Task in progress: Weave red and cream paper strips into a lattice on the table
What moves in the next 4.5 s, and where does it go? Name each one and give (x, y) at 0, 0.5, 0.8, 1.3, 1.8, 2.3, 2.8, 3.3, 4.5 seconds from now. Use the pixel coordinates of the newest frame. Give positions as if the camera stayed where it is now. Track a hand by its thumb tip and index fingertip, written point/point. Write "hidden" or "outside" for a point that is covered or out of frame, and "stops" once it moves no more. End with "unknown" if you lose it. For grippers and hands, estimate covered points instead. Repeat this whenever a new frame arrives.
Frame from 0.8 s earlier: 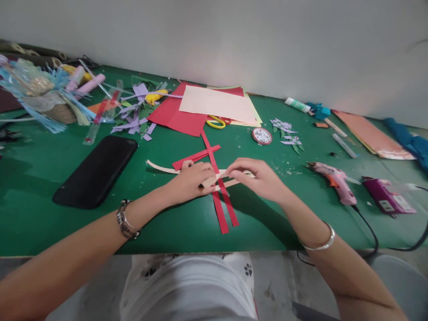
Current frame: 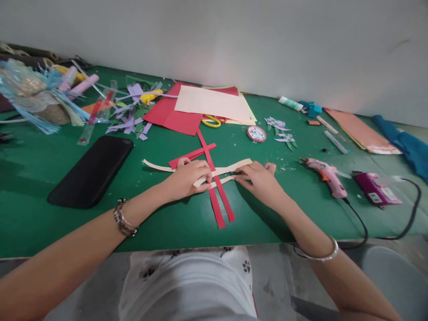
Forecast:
long red paper strip: (217, 181) (217, 181) (217, 180) (218, 181) (216, 179) (219, 181) (219, 183) hidden (225, 198)
folded red paper strip: (215, 203) (216, 204) (215, 203) (215, 204) (216, 204) (216, 205) (209, 189) hidden (216, 205)
long cream paper strip: (222, 169) (221, 169) (220, 169) (223, 169) (223, 169) (223, 169) (225, 169) hidden (159, 168)
folded cream paper strip: (206, 177) (209, 181) (200, 185) (202, 188) (197, 186) (197, 187) (198, 187) hidden (197, 184)
folded cream paper strip: (227, 179) (227, 179) (227, 179) (226, 181) (225, 181) (214, 184) (213, 191) (204, 189) (217, 177)
left hand: (212, 185)/(207, 185) (210, 184)/(214, 180) stops
right hand: (237, 176)/(236, 177) (243, 176)/(238, 183) (240, 170)/(231, 174) (231, 183)/(229, 183) (227, 177)/(235, 192) (237, 191)/(234, 200) (213, 210)/(214, 208) (219, 179)/(220, 192) (209, 180)/(216, 186)

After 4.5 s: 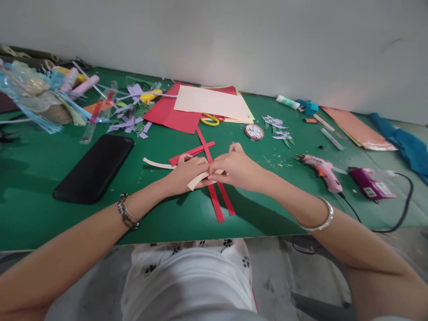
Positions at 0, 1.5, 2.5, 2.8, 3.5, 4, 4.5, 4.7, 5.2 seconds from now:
long red paper strip: (223, 193) (218, 180) (221, 182) (224, 188) (223, 189) (222, 186) (223, 188) (221, 191) (221, 195)
long cream paper strip: (159, 165) (222, 166) (157, 164) (225, 165) (226, 164) (155, 164) stops
folded cream paper strip: (197, 180) (199, 176) (199, 176) (199, 177) (199, 177) (199, 177) (200, 176) (200, 176) (209, 166)
folded cream paper strip: (215, 173) (225, 176) (224, 176) (207, 182) (228, 174) (207, 182) (208, 181) stops
right hand: (207, 175)/(215, 181) (206, 142)/(206, 138) (220, 161)/(221, 150) (225, 184)/(225, 187) (226, 201)/(216, 196) (217, 163)/(209, 161) (213, 162)/(208, 163) (214, 162)/(209, 162) (218, 169)/(214, 164)

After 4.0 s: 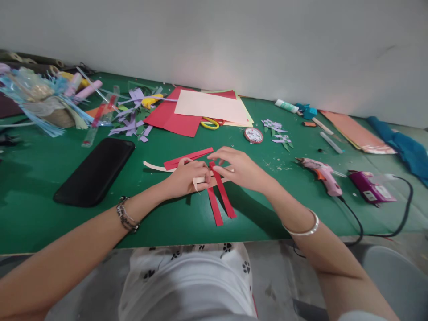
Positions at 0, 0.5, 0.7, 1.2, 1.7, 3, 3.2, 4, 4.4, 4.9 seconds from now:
long red paper strip: (222, 190) (223, 192) (220, 194) (221, 199) (221, 197) (221, 195) (222, 194) (223, 198) stops
long cream paper strip: (156, 168) (156, 167) (156, 167) (155, 167) (156, 165) (193, 170) (195, 170) (219, 162) (211, 171) (211, 172)
folded cream paper strip: (199, 180) (199, 180) (200, 180) (209, 170) (232, 165) (211, 174) (211, 175) (220, 174) (214, 177) (214, 177)
folded cream paper strip: (207, 185) (208, 185) (208, 185) (210, 183) (234, 180) (213, 183) (213, 183) (219, 182) (216, 185) (216, 184)
left hand: (214, 185)/(206, 185) (213, 186)/(206, 184) (213, 186)/(206, 184) (215, 184)/(210, 175) (211, 186)/(211, 180) (184, 166)/(179, 172) (189, 168)/(184, 170) (212, 173)/(214, 165) (207, 180)/(209, 172) (206, 180)/(208, 171)
right hand: (216, 166)/(209, 165) (213, 165)/(208, 167) (214, 166)/(209, 166) (218, 172)/(214, 168) (218, 181)/(213, 177) (221, 180)/(215, 178) (222, 180)/(214, 179) (225, 168)/(226, 156) (220, 169)/(215, 169) (219, 169)/(220, 172)

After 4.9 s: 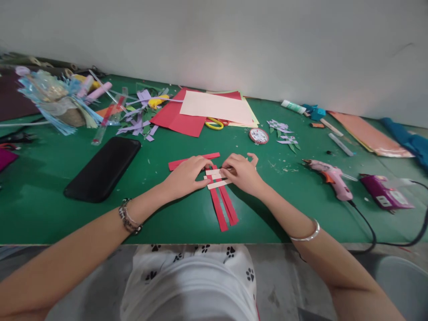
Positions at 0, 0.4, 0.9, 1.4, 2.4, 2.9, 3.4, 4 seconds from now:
long cream paper strip: (214, 172) (215, 172) (214, 172) (214, 171) (217, 168) (216, 171) (217, 173) (223, 161)
folded cream paper strip: (217, 177) (218, 176) (218, 176) (218, 175) (220, 175) (220, 176) (220, 177) (232, 176)
left hand: (209, 180)/(211, 171) (209, 179)/(212, 172) (212, 180)/(212, 172) (210, 177)/(209, 170) (206, 173)/(204, 172) (207, 175)/(213, 168) (209, 175)/(215, 175) (211, 174)/(206, 180)
right hand: (223, 169)/(223, 173) (224, 169)/(226, 173) (224, 169)/(225, 173) (223, 168)/(224, 173) (226, 165)/(225, 170) (226, 166)/(225, 174) (224, 172)/(222, 178) (242, 155)/(233, 151)

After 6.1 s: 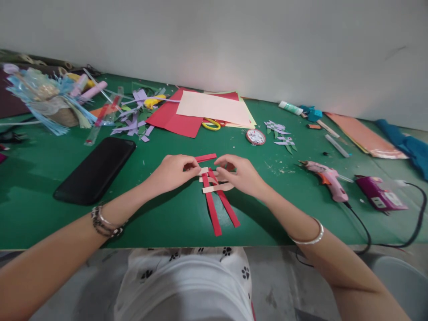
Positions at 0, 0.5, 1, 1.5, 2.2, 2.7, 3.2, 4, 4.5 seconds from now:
long red paper strip: (225, 200) (226, 203) (226, 202) (226, 202) (225, 203) (223, 201) (222, 201) (216, 207) (212, 207)
folded red paper strip: (211, 204) (211, 206) (211, 206) (211, 206) (211, 206) (211, 207) (211, 207) (206, 212) (203, 213)
long cream paper strip: (204, 170) (204, 174) (205, 175) (206, 174) (209, 176) (210, 178) (205, 174) (226, 173) (227, 175)
folded cream paper strip: (215, 179) (250, 176) (250, 175) (250, 175) (250, 175) (250, 175) (242, 177) (231, 180) (230, 181)
folded cream paper strip: (219, 187) (219, 187) (219, 187) (219, 187) (219, 187) (219, 187) (219, 187) (228, 186) (227, 186)
left hand: (201, 169)/(196, 175) (203, 173)/(196, 179) (202, 174)/(195, 181) (204, 172)/(198, 180) (208, 171)/(203, 178) (210, 171)/(204, 178) (211, 176)/(211, 163) (213, 198)/(218, 183) (213, 202)/(224, 184)
right hand: (217, 170)/(215, 169) (214, 178)/(212, 173) (215, 177)/(212, 173) (216, 177)/(213, 172) (221, 178)/(214, 170) (220, 175)/(212, 166) (220, 173)/(212, 164) (232, 170)/(224, 164) (233, 172)/(224, 166)

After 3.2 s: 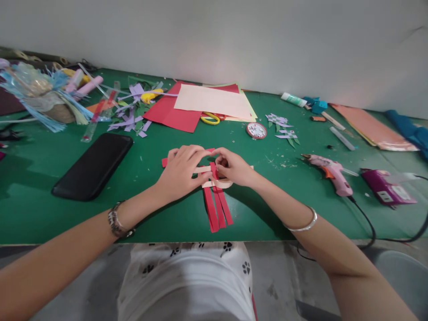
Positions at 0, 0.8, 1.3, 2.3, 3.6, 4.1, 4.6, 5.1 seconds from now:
long red paper strip: (221, 196) (215, 202) (211, 203) (207, 204) (209, 206) (209, 201) stops
folded red paper strip: (210, 202) (205, 208) (202, 209) (197, 207) (201, 209) (200, 204) stops
long cream paper strip: (203, 169) (225, 168) (226, 170) (225, 172) (222, 172) (215, 170) (225, 170) (225, 170)
folded cream paper strip: (242, 172) (230, 175) (230, 176) (227, 182) (223, 181) stops
left hand: (210, 171)/(209, 158) (212, 193)/(217, 178) (212, 197)/(223, 179) (215, 169)/(212, 171) (212, 169)/(210, 175) (123, 150)/(111, 135) (136, 148)/(127, 124) (145, 148)/(144, 133)
right hand: (219, 168)/(210, 159) (231, 165)/(223, 159) (232, 167)/(223, 161) (233, 170)/(223, 157) (232, 172)/(219, 161) (232, 167)/(220, 159) (280, 127)/(291, 124) unknown

